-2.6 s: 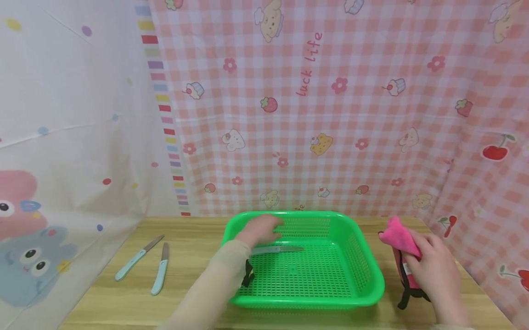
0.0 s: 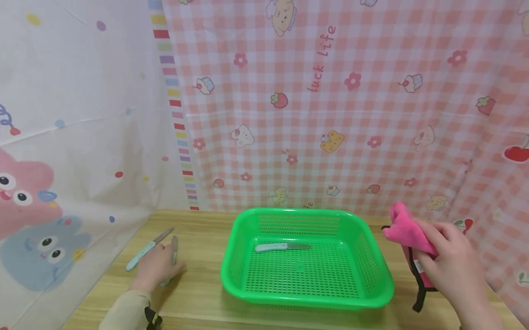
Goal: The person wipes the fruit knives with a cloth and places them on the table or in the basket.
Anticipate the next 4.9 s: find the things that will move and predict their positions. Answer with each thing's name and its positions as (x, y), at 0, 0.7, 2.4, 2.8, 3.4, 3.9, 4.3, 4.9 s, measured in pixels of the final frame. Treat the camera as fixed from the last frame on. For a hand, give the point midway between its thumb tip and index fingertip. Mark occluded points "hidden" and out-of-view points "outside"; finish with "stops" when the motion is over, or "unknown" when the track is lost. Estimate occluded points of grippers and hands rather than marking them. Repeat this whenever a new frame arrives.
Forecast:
pink cloth with black trim: (411, 237) (386, 232) (353, 232) (351, 232) (337, 229) (324, 231) (313, 232) (289, 233)
fruit knife with light blue handle: (173, 258) (173, 257) (172, 258) (178, 253) (211, 223) (234, 219) (251, 224) (272, 241)
left hand: (183, 251) (178, 265) (171, 263) (178, 257) (210, 228) (238, 222) (255, 222) (274, 232)
right hand: (406, 232) (382, 226) (352, 225) (349, 225) (337, 225) (324, 225) (314, 224) (291, 229)

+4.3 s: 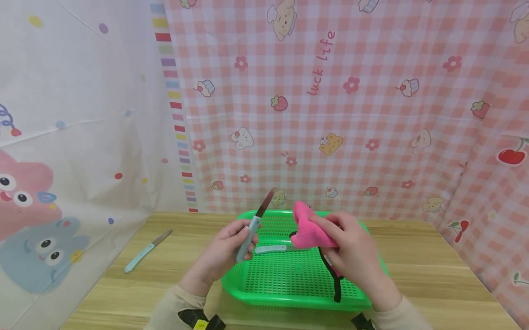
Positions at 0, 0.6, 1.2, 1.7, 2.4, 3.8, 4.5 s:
pink cloth with black trim: (312, 233) (289, 234) (298, 227) (319, 215) (325, 224) (300, 227) (320, 217)
fruit knife with light blue handle: (255, 225) (274, 241) (278, 238) (280, 234) (268, 229) (278, 238) (280, 235)
left hand: (256, 224) (274, 233) (277, 234) (278, 236) (267, 227) (280, 234) (279, 235)
right hand: (313, 225) (291, 230) (298, 222) (321, 212) (327, 222) (302, 221) (321, 214)

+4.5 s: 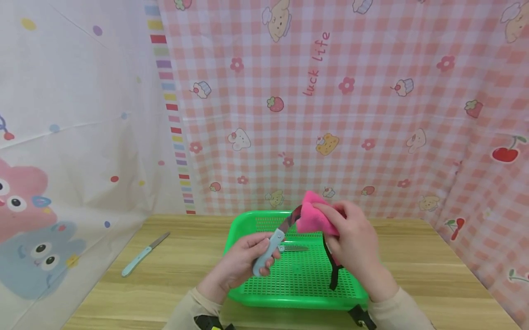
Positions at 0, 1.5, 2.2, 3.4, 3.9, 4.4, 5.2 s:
pink cloth with black trim: (317, 217) (300, 237) (294, 233) (324, 221) (334, 223) (336, 226) (336, 228)
fruit knife with light blue handle: (278, 236) (277, 232) (276, 240) (275, 237) (270, 235) (268, 233) (265, 226)
left hand: (276, 236) (276, 230) (279, 232) (274, 237) (269, 235) (267, 232) (267, 224)
right hand: (318, 215) (303, 232) (297, 227) (325, 218) (337, 220) (338, 222) (337, 225)

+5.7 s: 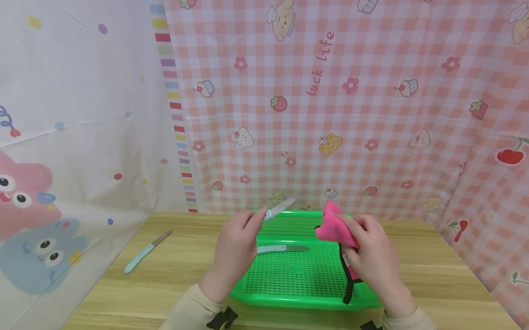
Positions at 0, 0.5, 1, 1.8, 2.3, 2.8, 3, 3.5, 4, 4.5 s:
pink cloth with black trim: (336, 229) (330, 230) (312, 232) (309, 232) (324, 227) (327, 226) (318, 232) (300, 238) (299, 238) (309, 233)
fruit knife with light blue handle: (269, 214) (272, 215) (280, 222) (282, 227) (281, 228) (278, 226) (279, 226) (282, 227) stops
left hand: (260, 214) (264, 213) (270, 218) (274, 223) (273, 224) (268, 223) (269, 222) (271, 224) stops
right hand: (338, 226) (332, 227) (314, 230) (309, 227) (324, 223) (330, 224) (319, 229) (300, 236) (301, 234) (311, 229)

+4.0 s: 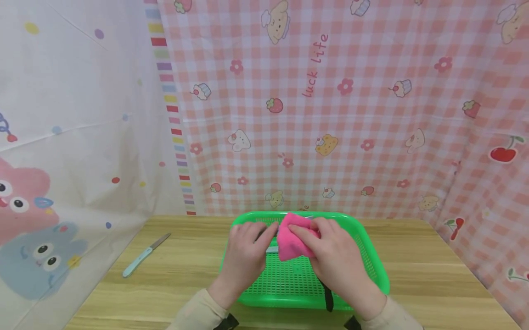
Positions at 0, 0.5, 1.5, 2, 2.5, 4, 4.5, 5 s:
pink cloth with black trim: (296, 238) (306, 233) (329, 230) (323, 232) (299, 239) (331, 229) (359, 230) (379, 233)
right hand: (298, 234) (308, 229) (331, 227) (324, 229) (299, 234) (333, 227) (360, 227) (377, 230)

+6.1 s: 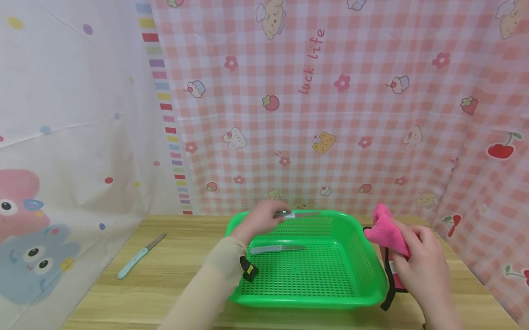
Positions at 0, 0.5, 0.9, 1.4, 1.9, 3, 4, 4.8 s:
fruit knife with light blue handle: (292, 215) (299, 232) (299, 249) (293, 257) (292, 261) stops
left hand: (287, 215) (294, 231) (294, 246) (288, 253) (284, 255) (299, 228) (233, 212) (170, 226)

